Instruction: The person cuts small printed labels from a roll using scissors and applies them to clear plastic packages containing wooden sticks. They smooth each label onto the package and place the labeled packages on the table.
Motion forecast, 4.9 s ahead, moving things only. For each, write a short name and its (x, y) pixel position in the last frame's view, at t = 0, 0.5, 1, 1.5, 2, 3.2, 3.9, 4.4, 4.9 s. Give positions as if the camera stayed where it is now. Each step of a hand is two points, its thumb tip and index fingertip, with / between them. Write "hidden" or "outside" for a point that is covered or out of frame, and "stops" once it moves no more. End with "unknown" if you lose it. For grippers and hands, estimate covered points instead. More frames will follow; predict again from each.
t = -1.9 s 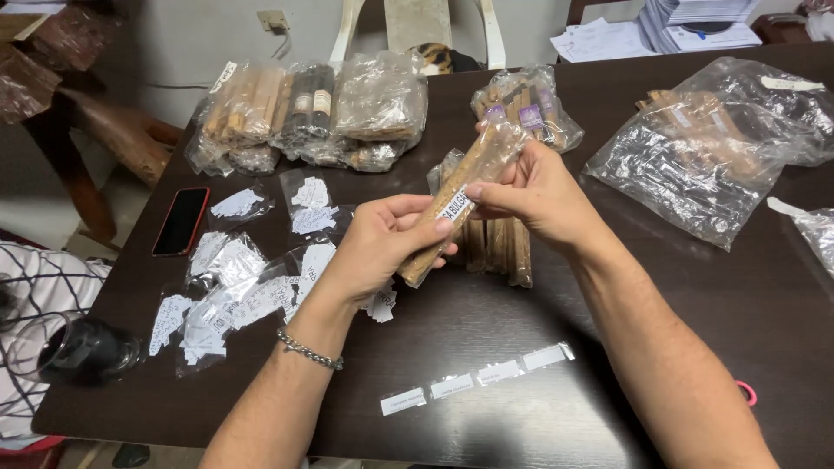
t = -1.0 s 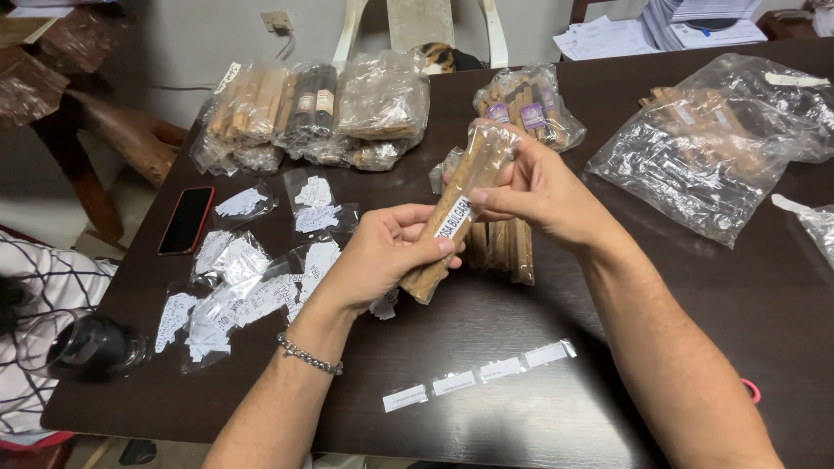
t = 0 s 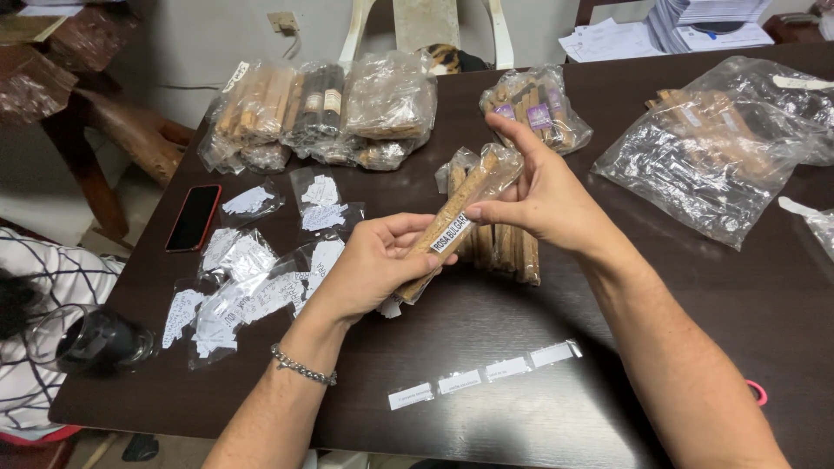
clear package of wooden sticks with white label: (457, 223) (435, 216) (421, 205) (421, 254) (623, 267) (610, 246) (630, 250) stops
clear package of wooden sticks: hidden hidden hidden hidden (449, 216) (449, 216) (449, 216) (448, 207) (417, 170)
left hand: (445, 262)/(445, 222) (433, 248)/(433, 219) (445, 292)/(420, 219) (335, 367)/(324, 331) (336, 397)/(329, 364) (376, 416)/(373, 384) (377, 306)/(377, 263) (455, 207)/(436, 185) (417, 196)/(420, 183)
right hand: (478, 216)/(494, 115) (481, 201)/(484, 121) (427, 237)/(408, 221) (440, 289)/(413, 252) (639, 278)/(627, 261) (636, 289)/(645, 249) (693, 410)/(684, 367) (677, 423)/(667, 393) (640, 367)/(623, 339)

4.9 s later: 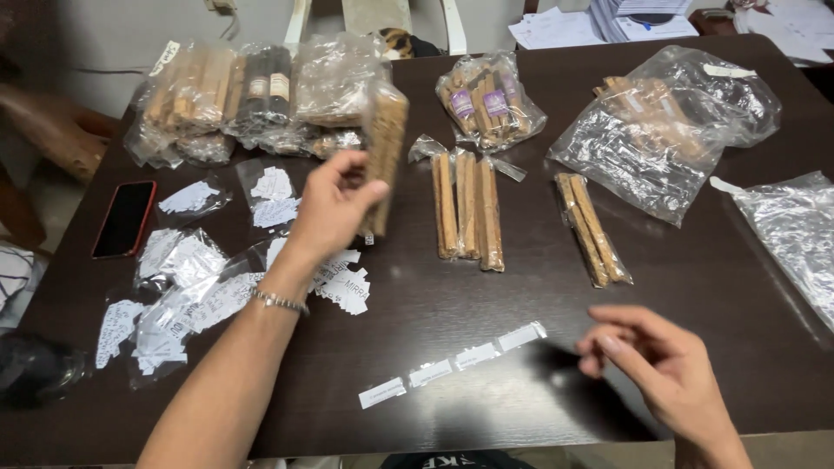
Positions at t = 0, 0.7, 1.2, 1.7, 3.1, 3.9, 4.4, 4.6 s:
clear package of wooden sticks: (382, 159) (517, 274) (513, 360) (511, 397) (478, 377) (495, 357) (564, 331) (574, 327)
left hand: (382, 187)/(384, 173) (521, 335)/(505, 294) (488, 262)/(506, 259) (482, 329)/(508, 319) (497, 393)/(491, 365) (476, 384)/(477, 386) (368, 347)/(367, 340) (382, 394)/(383, 397)
right hand: (607, 344)/(590, 318) (510, 286)/(492, 259) (510, 337)/(490, 323) (507, 382)/(485, 369) (498, 355)/(468, 338) (492, 376)/(486, 345) (570, 348)/(572, 299) (585, 342)/(585, 300)

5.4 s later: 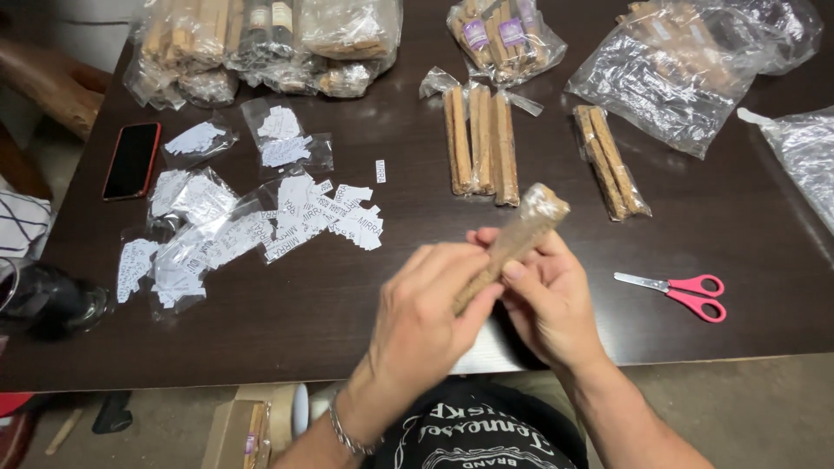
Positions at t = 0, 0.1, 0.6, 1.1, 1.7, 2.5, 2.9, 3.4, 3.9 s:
clear package of wooden sticks: (503, 254) (492, 239) (398, 226) stops
pink-handled scissors: (674, 289) (674, 289) (668, 291) (688, 309) (697, 331) (498, 384) (509, 374) (528, 427) (567, 422)
strip of white labels on clear tape: (464, 295) (464, 295) (464, 295) (463, 297) (458, 301) (500, 326) (517, 323) (510, 335) (482, 323)
left hand: (498, 285)/(494, 261) (487, 269)/(475, 249) (407, 236)/(396, 229) (372, 344)/(377, 339) (349, 367)/(374, 341) (441, 406)/(433, 369) (452, 431)/(443, 402) (485, 381)/(507, 383) (478, 393)/(489, 348)
right hand: (506, 269)/(500, 233) (495, 248)/(491, 226) (694, 308)/(696, 280) (718, 326)/(721, 300) (720, 362)/(714, 330) (473, 425)/(468, 387) (482, 403)/(483, 370) (490, 462)/(481, 434) outside/(533, 437)

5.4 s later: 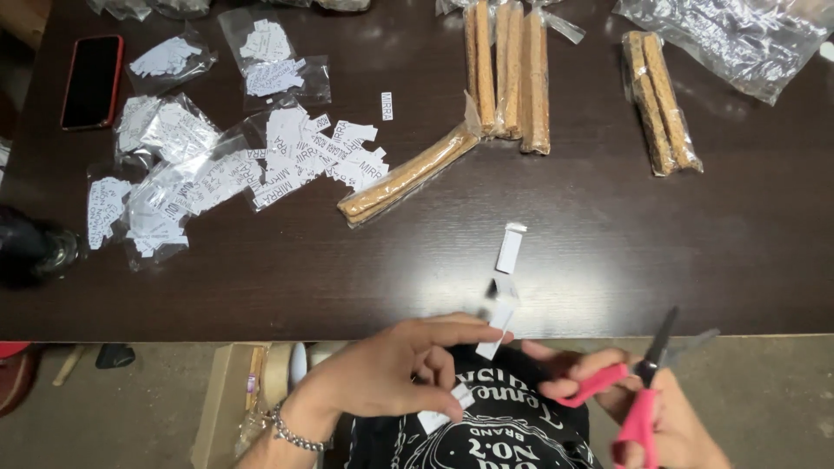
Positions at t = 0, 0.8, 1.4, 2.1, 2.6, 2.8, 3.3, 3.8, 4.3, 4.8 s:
pink-handled scissors: (645, 375) (611, 298) (607, 308) (574, 339) (563, 346) (562, 359) (592, 384) (506, 386) (501, 384) (641, 384)
strip of white labels on clear tape: (503, 289) (503, 281) (502, 286) (494, 306) (485, 311) (477, 309) (472, 322) (470, 331) (476, 343) (474, 314)
small white printed label: (444, 409) (406, 343) (406, 365) (412, 355) (399, 344) stops
left hand: (466, 419)/(508, 338) (427, 365)/(414, 363) (435, 389)/(403, 386) (395, 348)/(409, 336) (430, 409)/(409, 335) (492, 388)/(498, 329) (479, 352)/(486, 302) (450, 365)/(499, 335) (442, 369)/(496, 350) (441, 420)/(493, 347)
right hand: (616, 459)/(561, 387) (575, 347)/(554, 288) (578, 368)/(551, 305) (545, 398)/(523, 338) (535, 409)/(512, 349) (534, 427)/(509, 359) (565, 454)/(531, 390) (532, 453)/(501, 402) (522, 447)/(498, 404) (607, 450)/(578, 404)

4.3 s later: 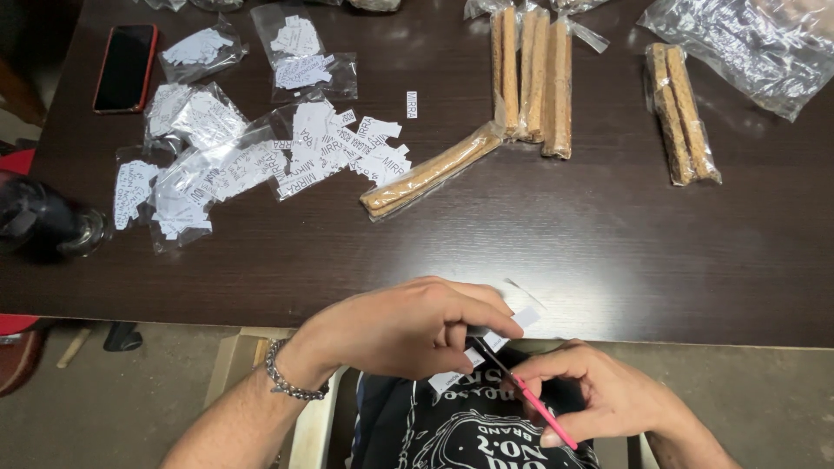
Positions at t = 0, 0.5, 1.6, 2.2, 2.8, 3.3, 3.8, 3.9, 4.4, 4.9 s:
pink-handled scissors: (516, 382) (658, 385) (645, 311) (639, 313) (620, 330) (597, 412) (583, 389) (578, 377) (501, 386) (498, 385)
strip of white labels on clear tape: (495, 339) (496, 309) (540, 325) (538, 331) (523, 352) (502, 367) (477, 326) (468, 323) (468, 336) (473, 347)
small white printed label: hidden (440, 412) (382, 348) (383, 342) stops
left hand: (460, 363)/(515, 346) (459, 412)/(514, 342) (375, 348)/(374, 361) (377, 348)/(375, 358) (393, 366)/(380, 342) (479, 399)/(500, 359) (488, 371)/(493, 312) (476, 353)/(484, 299) (445, 360)/(493, 338) (449, 367)/(504, 349)
right hand: (536, 443)/(511, 401) (623, 448)/(594, 403) (587, 354)/(584, 305) (584, 356)/(581, 311) (567, 379)/(563, 330) (535, 447)/(517, 399) (533, 427)/(517, 392) (543, 425)/(533, 381) (516, 447)/(516, 418) (514, 447)/(494, 408)

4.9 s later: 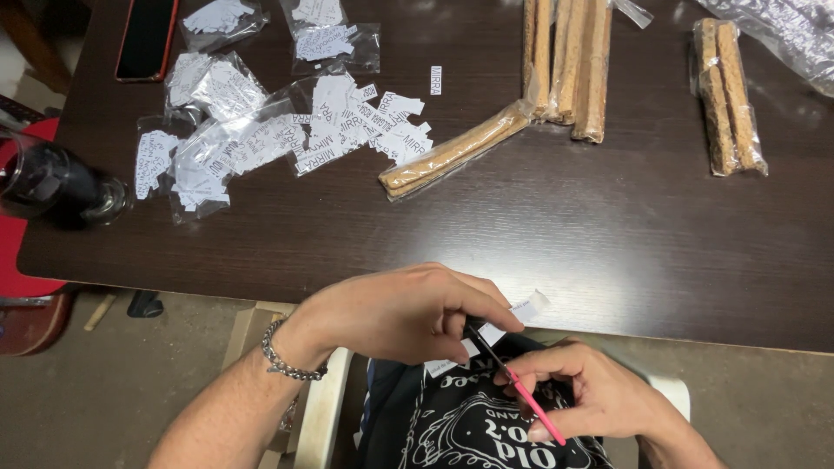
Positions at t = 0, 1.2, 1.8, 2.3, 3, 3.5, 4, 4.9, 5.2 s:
pink-handled scissors: (509, 374) (509, 375) (642, 379) (648, 337) (719, 340) (661, 367) (654, 337) (556, 325) (558, 323)
strip of white labels on clear tape: (486, 335) (486, 335) (510, 308) (537, 339) (587, 339) (552, 360) (508, 294) (528, 241) (534, 265)
small white printed label: hidden hidden (444, 376) (458, 404) (506, 338) (500, 340) stops
left hand: (460, 354)/(518, 339) (463, 357)/(518, 336) (454, 381)/(525, 317) (473, 410)/(529, 365) (506, 348)/(496, 359) (544, 373)/(518, 332) (532, 308)/(516, 307) (543, 247)/(550, 265) (556, 266)/(555, 282)
right hand: (522, 437)/(504, 396) (522, 439)/(507, 397) (610, 442)/(566, 407) (582, 379)/(583, 321) (657, 381)/(648, 320) (600, 411)/(596, 345) (613, 390)/(596, 338) (543, 387)/(526, 330) (551, 384)/(531, 342)

